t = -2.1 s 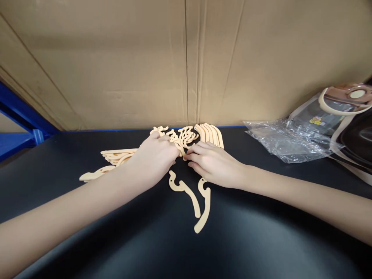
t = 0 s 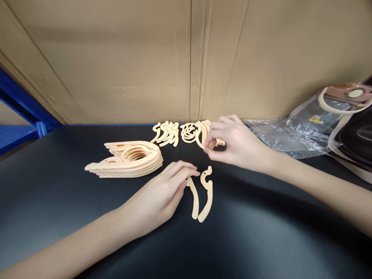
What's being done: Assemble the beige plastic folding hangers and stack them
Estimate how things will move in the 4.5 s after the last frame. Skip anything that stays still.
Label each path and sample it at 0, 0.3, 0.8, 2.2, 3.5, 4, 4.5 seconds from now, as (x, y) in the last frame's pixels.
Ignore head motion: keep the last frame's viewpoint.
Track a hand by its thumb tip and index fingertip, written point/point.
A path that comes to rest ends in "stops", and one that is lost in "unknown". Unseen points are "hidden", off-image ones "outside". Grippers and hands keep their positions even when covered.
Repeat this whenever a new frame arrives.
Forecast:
beige notched hanger end piece: (194, 192) (198, 194) (200, 195) (198, 200) (190, 199) stops
beige notched hanger end piece: (210, 194) (210, 194) (212, 196) (203, 201) (196, 203) stops
beige hanger hook: (199, 139) (225, 174) (225, 177) stops
left hand: (185, 182)/(201, 177) (188, 184)/(205, 178) (191, 186)/(201, 180) (193, 194)/(201, 195) (187, 184)/(195, 180) stops
right hand: (208, 148)/(211, 152) (235, 179)/(239, 186) (221, 200)/(212, 189) (213, 208)/(202, 191) (209, 132)/(218, 125) (208, 132)/(218, 125) (214, 132)/(219, 123)

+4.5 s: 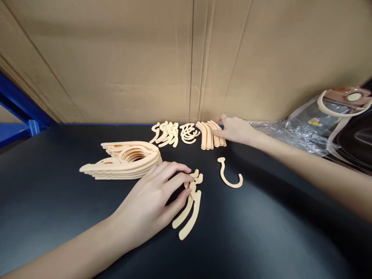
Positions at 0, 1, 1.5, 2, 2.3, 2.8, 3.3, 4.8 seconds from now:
beige notched hanger end piece: (190, 201) (190, 202) (192, 211) (210, 197) (207, 201) (202, 216) stops
beige notched hanger end piece: (196, 206) (196, 206) (200, 215) (205, 223) (206, 224) (210, 230) stops
beige hanger hook: (226, 180) (226, 180) (226, 180) (226, 180) (226, 180) (226, 180) (234, 181) (235, 160)
beige curved hanger arm: (221, 135) (220, 128) (205, 165) (186, 173) (186, 172) (190, 172) (190, 171) (175, 183)
beige curved hanger arm: (219, 133) (221, 126) (205, 160) (185, 168) (184, 167) (187, 168) stops
left hand: (187, 186)/(195, 184) (188, 188)/(195, 182) (203, 223)/(210, 201) (199, 233)/(222, 215) (208, 242)/(222, 210) (177, 177)/(170, 176) (176, 179)/(167, 176) (189, 170)/(183, 190)
right hand: (214, 132)/(219, 124) (221, 130)/(220, 121) (216, 172)/(205, 157) (197, 174)/(185, 160) (198, 168)/(195, 156) (231, 171)/(221, 168) (239, 169)/(228, 171) (235, 174)/(231, 164)

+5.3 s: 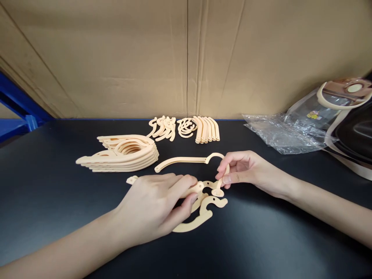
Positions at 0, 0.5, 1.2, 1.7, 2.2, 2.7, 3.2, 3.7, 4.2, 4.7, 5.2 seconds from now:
beige hanger hook: (224, 161) (224, 158) (222, 160) (226, 158) (227, 158) (205, 140) (181, 143) (181, 144) (187, 140) (195, 149) (198, 151)
beige curved hanger arm: (169, 183) (180, 180) (177, 181) (175, 181) (173, 182) (175, 182) (165, 196) (156, 202) (161, 194) (162, 200) (165, 201)
beige curved hanger arm: (181, 160) (181, 160) (181, 160) (181, 160) (181, 160) (181, 160) (178, 157) (211, 176) (211, 169) (209, 173) (208, 179)
left hand: (193, 192)/(195, 192) (201, 194)/(207, 189) (195, 192)/(204, 187) (193, 188)/(202, 183) (191, 187)/(202, 176) (186, 181)/(193, 176) (185, 181)/(190, 171) (186, 163)/(192, 165) (191, 156)/(198, 161) (196, 165)/(206, 168) (200, 172)/(209, 175)
right hand: (221, 182)/(219, 172) (223, 176)/(222, 169) (219, 181)/(215, 181) (217, 177)/(215, 180) (215, 177)/(213, 181) (224, 162)/(217, 146) (185, 165)/(182, 161) (222, 159)/(214, 160) (218, 172)/(216, 173) (213, 177)/(211, 173) (211, 183)/(211, 177)

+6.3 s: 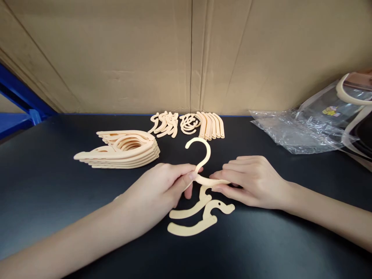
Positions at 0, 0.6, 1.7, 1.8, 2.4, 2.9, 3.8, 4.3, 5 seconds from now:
beige notched hanger end piece: (198, 207) (198, 207) (198, 207) (198, 207) (198, 207) (198, 207) (196, 201) (200, 184) (204, 198)
beige hanger hook: (207, 149) (212, 159) (223, 137) (221, 139) (214, 158) (215, 158) stops
beige curved hanger arm: (160, 192) (147, 185) (213, 174) (213, 173) (218, 175) stops
beige curved hanger arm: (217, 183) (222, 171) (230, 131) (226, 132) (217, 150) (218, 151) (221, 151) stops
left hand: (200, 174)/(190, 198) (203, 191)/(185, 200) (191, 173)/(200, 164) (190, 171)/(196, 166) (192, 176)/(203, 171) (194, 182)/(211, 178) (200, 202)/(206, 198) (188, 181)/(203, 181) (213, 202)/(205, 192)
right hand: (216, 186)/(214, 181) (215, 180)/(220, 164) (234, 147)/(232, 147) (233, 149)/(229, 150) (228, 153)/(221, 151) (227, 152)/(222, 152) (224, 183)/(231, 189) (222, 186)/(225, 185) (221, 194)/(222, 193)

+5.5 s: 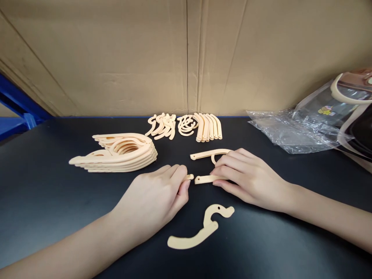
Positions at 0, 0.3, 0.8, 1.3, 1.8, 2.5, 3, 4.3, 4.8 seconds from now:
beige notched hanger end piece: (188, 177) (187, 188) (188, 188) (189, 189) (193, 192) (193, 196) hidden (199, 178) (189, 173)
beige hanger hook: (213, 159) (211, 161) (212, 160) (213, 160) (211, 162) (209, 162) (207, 164) (203, 156) (199, 165)
beige curved hanger arm: (210, 178) (209, 182) (209, 185) (209, 186) (210, 188) (209, 189) (209, 191) (207, 199) (205, 187)
beige curved hanger arm: (216, 152) (213, 152) (213, 150) (215, 149) (213, 152) (212, 152) (209, 154) (211, 154) (208, 161)
left hand: (186, 178)/(180, 192) (204, 194)/(182, 198) (204, 196)/(180, 199) (205, 196)/(183, 200) (198, 195)/(179, 202) (196, 197)/(179, 204) (197, 200)/(184, 205) (192, 200)/(188, 198) (182, 178)/(189, 172)
right hand: (216, 180)/(215, 179) (217, 184)/(215, 182) (218, 187)/(217, 184) (218, 189)/(218, 186) (219, 190)/(216, 186) (219, 190)/(215, 187) (218, 191)/(214, 187) (221, 164)/(212, 160) (224, 167)/(208, 163)

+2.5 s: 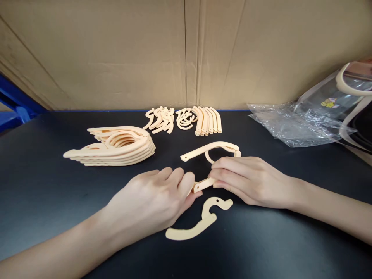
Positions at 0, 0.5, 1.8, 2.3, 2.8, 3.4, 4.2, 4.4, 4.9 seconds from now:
beige notched hanger end piece: (191, 189) hidden (197, 171) (187, 167) (185, 161) (185, 155) (185, 155) (185, 156) (176, 155)
beige notched hanger end piece: (205, 222) (205, 222) (205, 222) (205, 222) (205, 222) (206, 229) (234, 181) (233, 181) (219, 164)
beige hanger hook: (208, 156) (205, 157) (201, 150) (197, 158) (196, 164) (187, 184) (174, 187) (173, 184) hidden
beige curved hanger arm: (208, 182) (207, 184) (205, 192) (203, 181) (190, 190) (167, 170) (156, 170) (153, 170) (145, 170)
beige curved hanger arm: (210, 146) (208, 147) (210, 147) (206, 155) (204, 168) (191, 193) (183, 193) (182, 192) (185, 191)
left hand: (194, 190)/(177, 198) (195, 193)/(182, 199) (190, 193)/(186, 192) (180, 172)/(187, 166) (183, 168)/(185, 160) (171, 172)/(189, 167) (165, 172)/(191, 173) (164, 171)/(187, 174) (192, 192)/(192, 190)
right hand: (218, 183)/(213, 181) (217, 184)/(212, 180) (220, 157)/(210, 153) (223, 160)/(207, 157) (222, 172)/(202, 165) (218, 210)/(200, 181) (226, 163)/(222, 173) (217, 177)/(216, 168) (228, 165)/(207, 166)

